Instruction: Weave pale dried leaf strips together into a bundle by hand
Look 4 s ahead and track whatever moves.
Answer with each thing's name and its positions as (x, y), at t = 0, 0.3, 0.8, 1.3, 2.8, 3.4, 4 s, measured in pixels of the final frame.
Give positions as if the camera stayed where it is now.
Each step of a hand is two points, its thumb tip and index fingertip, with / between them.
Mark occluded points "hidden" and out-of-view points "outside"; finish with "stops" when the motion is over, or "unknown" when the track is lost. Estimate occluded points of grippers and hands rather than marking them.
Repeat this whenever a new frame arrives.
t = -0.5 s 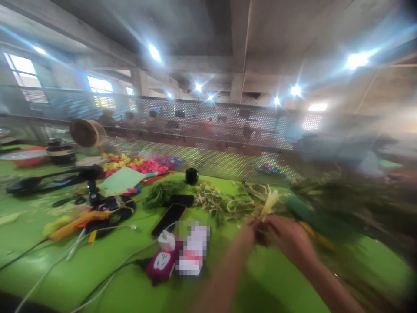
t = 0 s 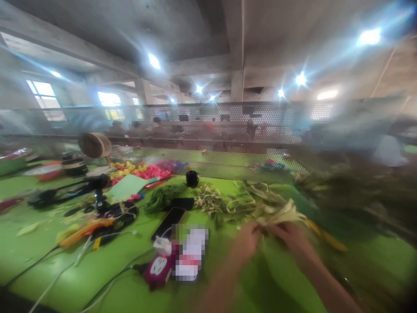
pale dried leaf strip bundle: (276, 217) (281, 218) (262, 217) (273, 193) hidden (270, 220) (276, 257)
left hand: (262, 226)/(266, 235) (262, 230)/(267, 240) (243, 216)/(249, 219) (260, 208)/(261, 216) unknown
right hand: (268, 223)/(269, 229) (271, 224)/(273, 234) (279, 225)/(277, 230) (279, 226)/(273, 228) (272, 229)/(266, 232) (262, 237)/(259, 244) (272, 227)/(268, 230)

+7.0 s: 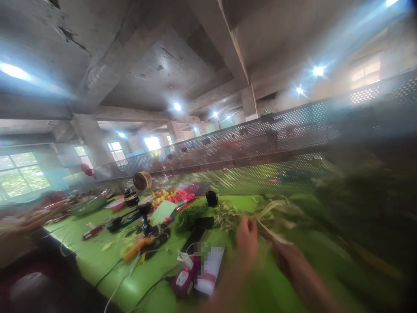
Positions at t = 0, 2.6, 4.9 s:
pale dried leaf strip bundle: (268, 232) (284, 229) (281, 231)
left hand: (254, 221)/(255, 226) (271, 241)/(274, 244) (269, 245)/(272, 248)
right hand: (273, 238)/(263, 244) (272, 241)/(267, 244) (271, 243)/(271, 248)

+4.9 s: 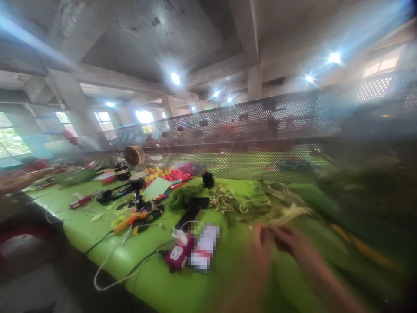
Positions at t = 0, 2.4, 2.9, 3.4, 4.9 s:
pale dried leaf strip bundle: (284, 218) (278, 226) (276, 224) (278, 220) (269, 233)
left hand: (269, 230)/(271, 233) (270, 234)/(270, 233) (259, 226)/(257, 226) (250, 222)/(254, 233) (268, 233)/(268, 237)

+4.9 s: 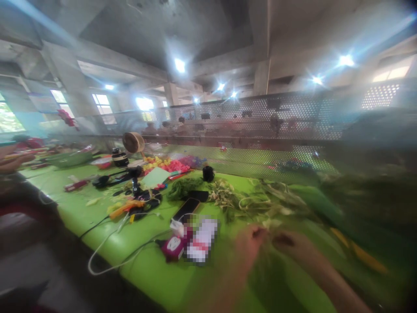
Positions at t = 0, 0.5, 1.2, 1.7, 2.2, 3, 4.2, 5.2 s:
pale dried leaf strip bundle: (270, 231) (273, 231) (268, 233) (269, 232) (271, 235) (267, 233) (266, 223) (269, 231)
left hand: (268, 231)/(268, 235) (273, 244)/(271, 242) (267, 230)/(262, 232) (270, 240)/(264, 235) (266, 240)/(269, 237) (270, 232)/(272, 233) (269, 232)/(266, 232) (259, 222)/(255, 227)
right hand: (273, 244)/(274, 247) (277, 238)/(278, 243) (273, 236)/(272, 240) (274, 237)/(273, 240) (275, 241)/(274, 245) (271, 235)/(264, 231) (276, 235)/(271, 226) (276, 236)/(279, 241)

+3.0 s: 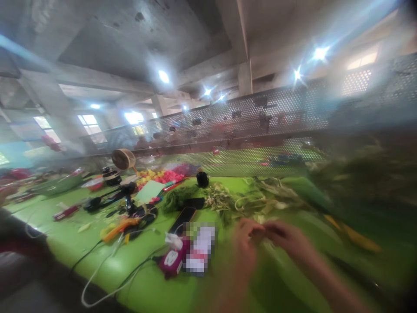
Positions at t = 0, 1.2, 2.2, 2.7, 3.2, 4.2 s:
pale dried leaf strip bundle: (262, 231) (259, 221) (264, 229) (263, 233) stops
left hand: (263, 230)/(266, 231) (262, 230)/(260, 230) (252, 222)/(250, 227) (251, 223)/(248, 230) (249, 221)/(246, 231) (270, 234)/(271, 243)
right hand: (266, 232)/(260, 230) (270, 232)/(265, 224) (271, 232)/(275, 238) (271, 224)/(269, 231) (262, 228)/(269, 242) (268, 226)/(266, 230)

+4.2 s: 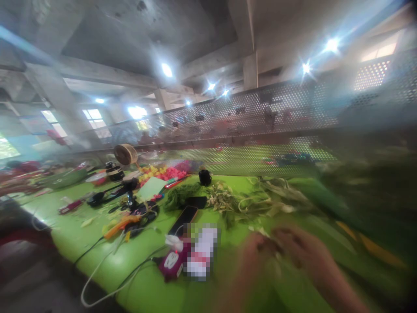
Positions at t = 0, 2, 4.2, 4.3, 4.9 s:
pale dried leaf strip bundle: (270, 241) (269, 241) (276, 248) (276, 248) (270, 243)
right hand: (276, 234)/(274, 237) (271, 242)/(272, 245) (276, 239)/(279, 246) stops

